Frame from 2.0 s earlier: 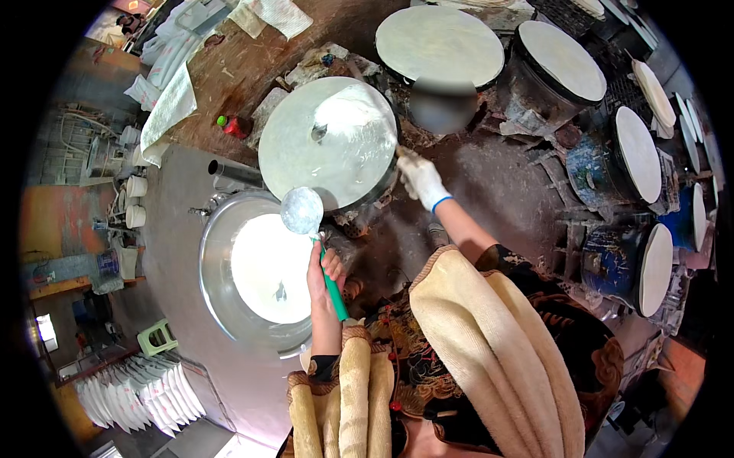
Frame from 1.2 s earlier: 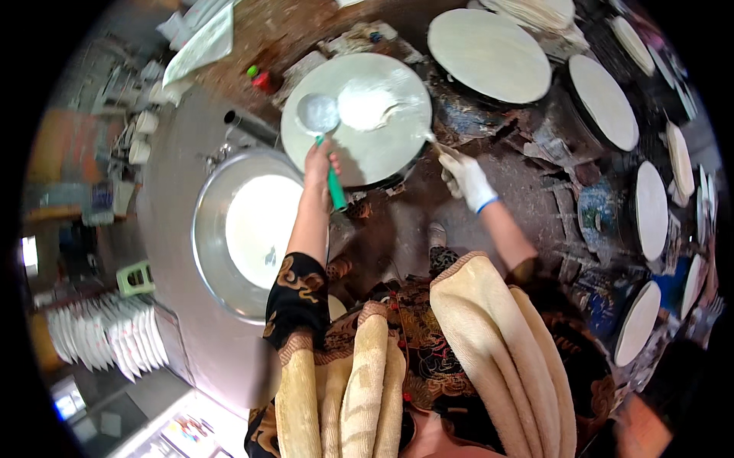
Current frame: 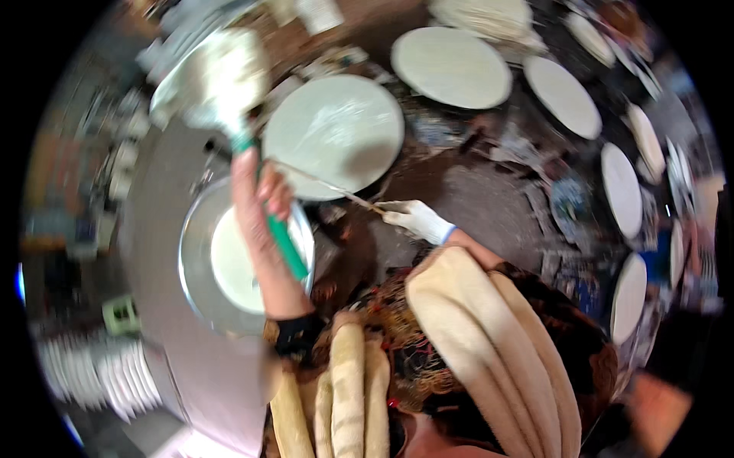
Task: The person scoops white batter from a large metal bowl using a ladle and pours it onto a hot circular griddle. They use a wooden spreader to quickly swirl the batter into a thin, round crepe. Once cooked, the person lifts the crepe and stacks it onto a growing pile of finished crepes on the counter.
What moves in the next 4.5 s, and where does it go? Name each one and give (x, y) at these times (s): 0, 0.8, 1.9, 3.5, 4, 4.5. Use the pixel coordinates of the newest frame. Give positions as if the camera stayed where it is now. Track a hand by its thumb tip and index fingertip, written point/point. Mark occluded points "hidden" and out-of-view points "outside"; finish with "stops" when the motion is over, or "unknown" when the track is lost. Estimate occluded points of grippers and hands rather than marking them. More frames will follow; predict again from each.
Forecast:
metal ladle with green handle: (241, 132) (465, 218) (553, 210) (399, 76) (414, 53) (420, 57)
long wooden spreader: (330, 187) (450, 197) (546, 213) (398, 86) (414, 59) (408, 58)
thin round crepe: (628, 298) (628, 298) (658, 279) outside (463, 2) outside
left hand: (243, 153)/(257, 161) (460, 230)/(463, 226) (547, 217)/(550, 219) (405, 86)/(408, 89) (419, 61)/(422, 62) (423, 71)/(416, 74)
right hand: (385, 217)/(379, 206) (469, 260)/(459, 248) (652, 300)/(656, 298) (503, 0)/(505, 5) (496, 19)/(502, 24) (481, 52)/(475, 57)

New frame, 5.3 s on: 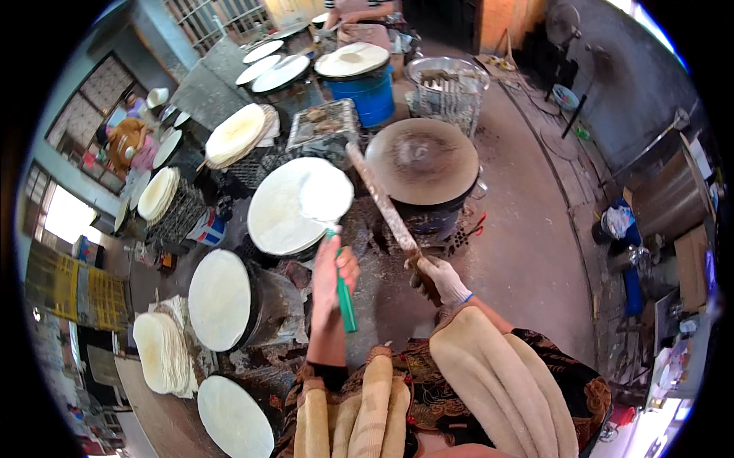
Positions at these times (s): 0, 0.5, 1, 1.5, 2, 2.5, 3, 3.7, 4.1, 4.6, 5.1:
metal ladle with green handle: (331, 229) (451, 169) (437, 138) (393, 134) (379, 147) (371, 172) (372, 201) (398, 230) (410, 216) (297, 230) (278, 242)
long wooden spreader: (385, 206) (477, 172) (471, 176) (418, 151) (411, 158) (407, 152) (405, 143) (408, 179) (412, 185) (420, 186) (450, 194)
left hand: (333, 240)/(339, 234) (450, 173)/(452, 177) (417, 148)/(430, 133) (375, 154)/(387, 134) (362, 170)/(371, 147) (365, 200)/(364, 173) (375, 228)/(364, 207) (398, 258)/(390, 235) (404, 244)/(394, 221) (323, 232)/(298, 235) (287, 243)/(287, 245)
right hand: (419, 259)/(409, 265) (484, 216)/(475, 222) (476, 214)/(478, 215) (421, 182)/(422, 186) (419, 191)/(421, 193) (443, 180)/(444, 181) (446, 157)/(442, 157) (458, 158)/(453, 163) (456, 159)/(449, 164) (463, 157)/(456, 162) (502, 222)/(501, 220)

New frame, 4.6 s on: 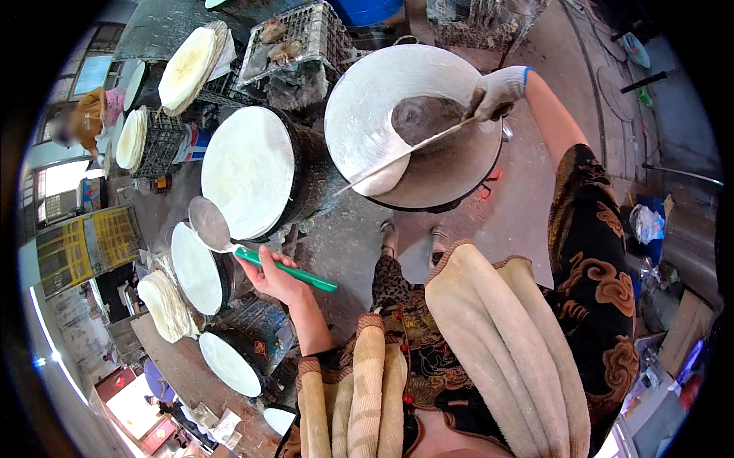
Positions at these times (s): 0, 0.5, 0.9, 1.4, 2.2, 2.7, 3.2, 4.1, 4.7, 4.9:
metal ladle with green handle: (235, 246) (226, 240) (220, 249) (214, 245) (235, 221) (274, 203) (295, 195) (302, 205) (344, 210) (344, 202)
long wooden spreader: (408, 151) (453, 161) (399, 151) (377, 155) (465, 132) (463, 114) (475, 125) (485, 105) (432, 130) (479, 97)
left hand: (263, 246)/(239, 245) (235, 240)/(236, 239) (224, 252)/(233, 260) (216, 255)/(233, 274) (245, 237)/(253, 234) (276, 227)/(286, 209) (295, 217)/(305, 221) (307, 229)/(315, 211) (340, 223)/(343, 235) (339, 208)/(335, 237)
right hand: (482, 122)/(472, 120) (509, 225)/(511, 215) (418, 216)/(428, 210) (414, 206)/(424, 200) (497, 199)/(504, 194) (506, 171)/(511, 165) (513, 190)/(519, 185) (483, 160)/(494, 143) (452, 183)/(453, 167) (487, 153)/(487, 141)

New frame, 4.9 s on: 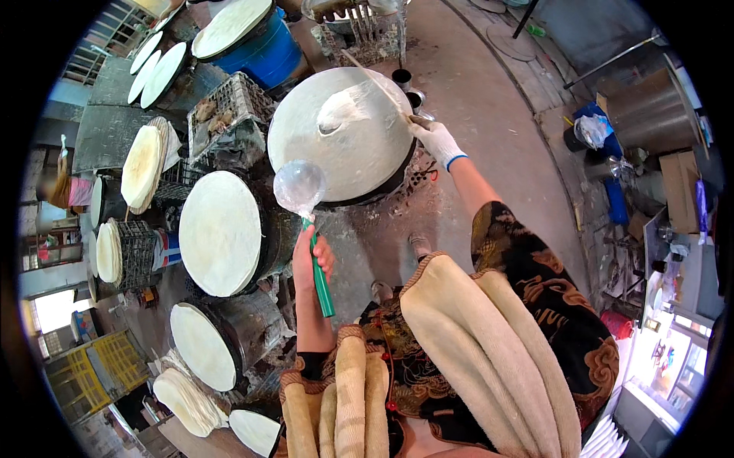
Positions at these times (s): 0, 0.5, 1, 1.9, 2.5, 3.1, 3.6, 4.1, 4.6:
metal ladle with green handle: (307, 218) (304, 167) (315, 159) (297, 270) (317, 400) outside outside outside outside
long wooden spreader: (382, 90) (394, 135) (336, 147) (413, 101) (325, 418) outside outside outside outside
thin round crepe: (203, 347) (203, 347) (203, 347) (203, 347) (203, 347) (210, 331) (200, 371) (185, 393) (171, 441)
left hand: (306, 225)/(312, 251) (308, 174)/(309, 178) (322, 159)/(324, 163) (300, 273)/(307, 266) (330, 394)/(337, 394) outside outside outside outside
right hand: (408, 129)/(406, 123) (406, 170)/(403, 161) (375, 187)/(371, 174) (431, 139)/(424, 125) (328, 380)/(333, 379) (194, 288)/(188, 266) (168, 349)/(167, 338) (137, 396)/(132, 386) (161, 423)/(158, 423)

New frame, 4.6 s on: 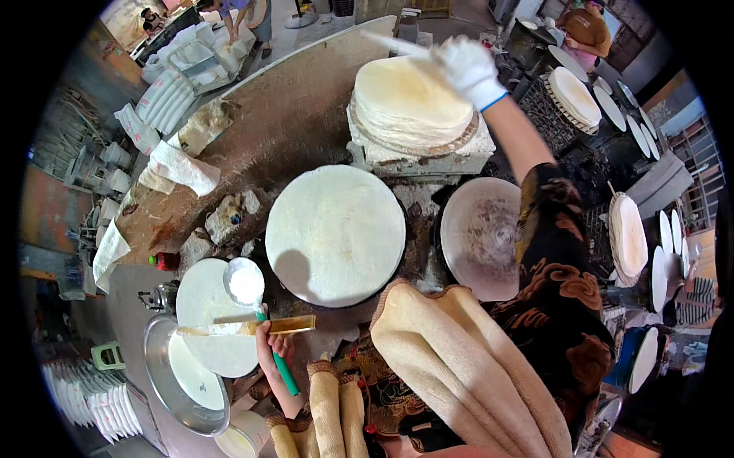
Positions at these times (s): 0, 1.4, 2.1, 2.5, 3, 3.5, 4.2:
metal ladle with green handle: (256, 307) (239, 387) (289, 352) (281, 345) (270, 350) (267, 362) (273, 361)
long wooden spreader: (248, 327) (234, 403) (265, 364) (316, 323) (328, 273) (330, 270) (324, 305)
thin round crepe: (404, 47) (417, 92) stops
left hand: (262, 321)/(266, 328) (247, 396)/(253, 407) (301, 360)/(300, 369) (285, 350)/(291, 358) (272, 353)/(282, 373) (270, 365)/(280, 381) (273, 363)/(282, 379)
right hand: (444, 61)/(444, 52) (319, 295)/(320, 289) (331, 374)/(321, 349) (382, 349)/(369, 326) (399, 312)/(389, 303) (390, 304)/(383, 288) (403, 337)/(393, 318)

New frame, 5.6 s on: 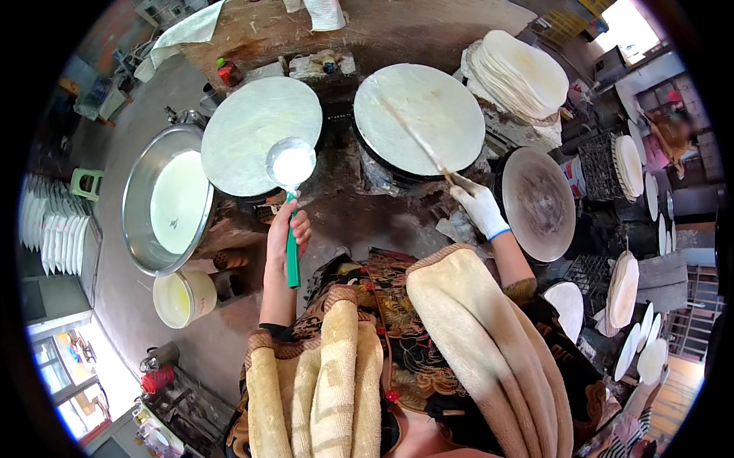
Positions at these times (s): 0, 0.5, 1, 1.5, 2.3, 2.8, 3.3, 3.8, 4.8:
metal ladle with green handle: (291, 191) (309, 184) (299, 202) (237, 226) (177, 220) (184, 211) (68, 182) (96, 194) (321, 135)
long wooden spreader: (415, 135) (446, 148) (444, 138) (450, 104) (188, 208) (195, 210) (104, 171) (106, 172) (402, 185)
left hand: (292, 200)/(292, 213) (309, 194)/(305, 213) (296, 207)/(298, 225) (238, 236)/(247, 233) (181, 225)/(182, 226) (189, 210)/(190, 211) (73, 184)/(72, 186) (98, 197)/(98, 201) (303, 135)/(319, 142)
right hand: (455, 188)/(454, 174) (479, 205)/(479, 188) (479, 191)/(479, 175) (456, 172)/(452, 164) (209, 212)/(217, 211) (210, 215)/(217, 213) (127, 180)/(134, 183) (130, 173)/(140, 179) (420, 276)/(436, 254)

